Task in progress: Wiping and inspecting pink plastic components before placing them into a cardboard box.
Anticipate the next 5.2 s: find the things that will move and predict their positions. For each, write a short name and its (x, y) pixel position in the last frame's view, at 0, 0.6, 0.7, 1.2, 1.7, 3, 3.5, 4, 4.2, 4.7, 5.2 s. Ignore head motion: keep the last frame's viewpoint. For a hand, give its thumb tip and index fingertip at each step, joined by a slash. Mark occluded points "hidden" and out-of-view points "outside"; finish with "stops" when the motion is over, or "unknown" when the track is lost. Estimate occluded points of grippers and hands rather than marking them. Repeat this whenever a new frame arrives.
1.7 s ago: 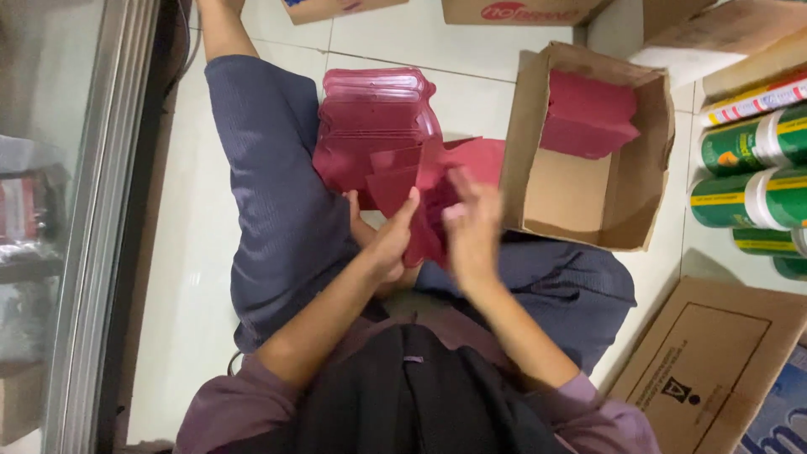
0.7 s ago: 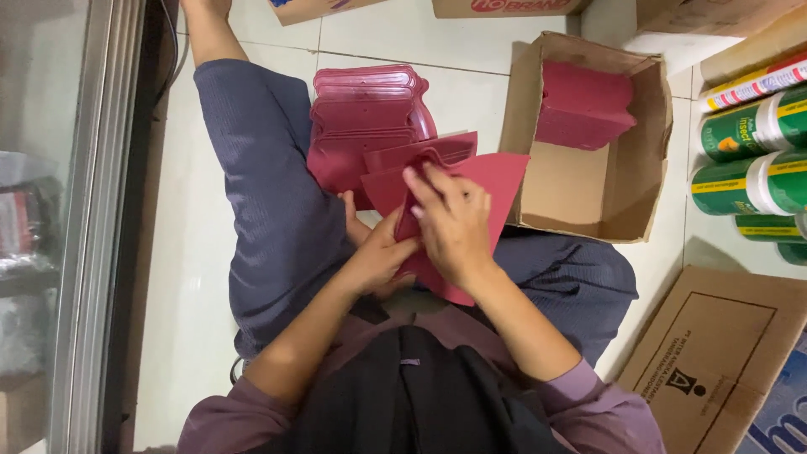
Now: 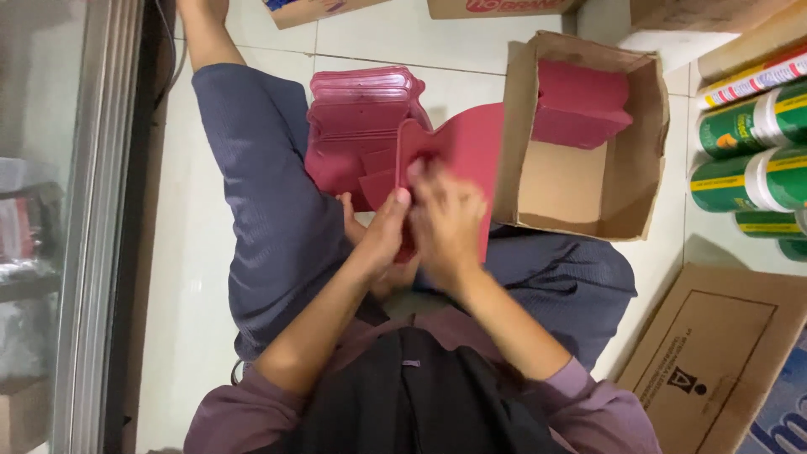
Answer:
pink plastic sheet: (451, 170) (436, 164) (426, 155) (407, 150) (469, 237) (423, 213) (425, 214) (432, 185) (409, 175) (374, 159) (408, 149)
dark red wiping cloth: (422, 170) (399, 202) (430, 185) (441, 199) hidden (436, 159) (443, 149) (391, 189) (429, 172) (418, 218) hidden
left hand: (425, 194)/(394, 179) (393, 181)/(356, 189) (389, 175)/(354, 186) (362, 162)/(355, 160) (420, 231)/(437, 224) (387, 202)/(343, 196) (403, 192)/(345, 193) (365, 174)/(339, 183) (354, 158)/(330, 180) (322, 151)/(364, 146) (430, 182)/(417, 174)
right hand: (420, 207)/(421, 168) (393, 238)/(391, 207) (419, 221)/(419, 190) (434, 227)/(431, 204) (503, 212)/(475, 213) (424, 193)/(431, 153) (432, 182)/(439, 142) (388, 227)/(387, 192) (415, 213)/(419, 183) (427, 231)/(422, 206) (457, 217)/(454, 191)

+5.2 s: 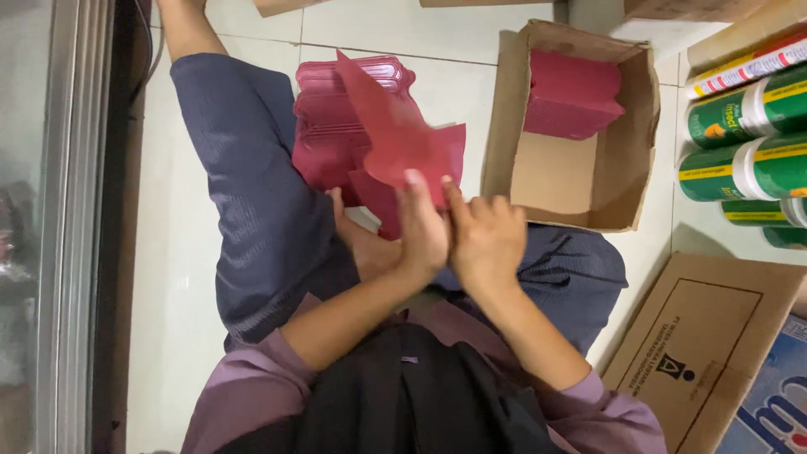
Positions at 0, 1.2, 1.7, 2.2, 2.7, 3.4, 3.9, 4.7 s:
pink plastic sheet: (403, 145) (567, 168) (551, 183) (540, 187) stops
dark red wiping cloth: hidden (617, 152) (582, 186) (551, 179) (531, 215) (464, 239) (445, 209) (418, 156)
pink plastic sheet: (415, 189) (415, 189) (415, 189) (415, 189) (412, 184) (415, 180) (419, 193) (415, 215)
left hand: (425, 177)/(411, 169) (403, 241)/(400, 184) (402, 239)/(403, 183) (406, 245)/(415, 175) (410, 225)/(419, 189) (406, 205)/(423, 188) (420, 181)/(411, 153) (383, 176)/(344, 183)
right hand: (453, 213)/(450, 186) (610, 143)/(619, 145) (576, 164)/(581, 160) (547, 179)/(552, 151) (537, 183)/(546, 164) (454, 212)/(460, 198) (437, 205)/(445, 205) (401, 197)/(401, 154)

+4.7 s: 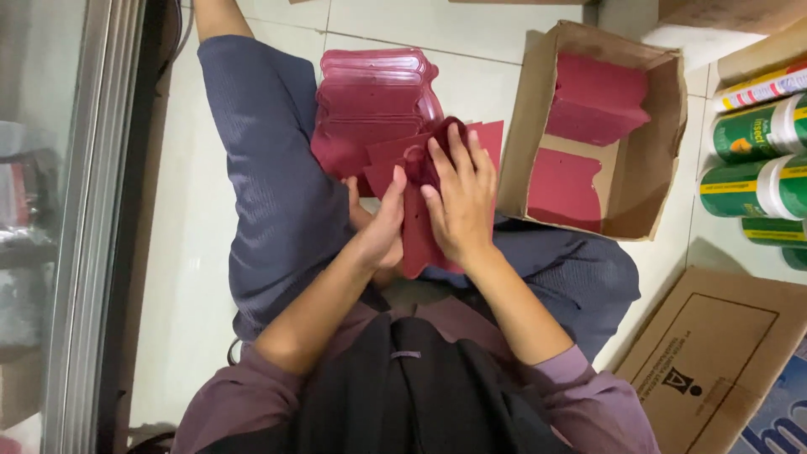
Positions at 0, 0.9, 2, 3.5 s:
dark red wiping cloth: (439, 149) (451, 208) (422, 183) (403, 162)
left hand: (403, 167)/(361, 172) (426, 193)/(392, 166) (393, 181)/(350, 179) (382, 176)/(350, 172)
right hand: (419, 189)/(422, 146) (459, 168)/(457, 141) (426, 202)/(422, 166) (400, 198)/(393, 164)

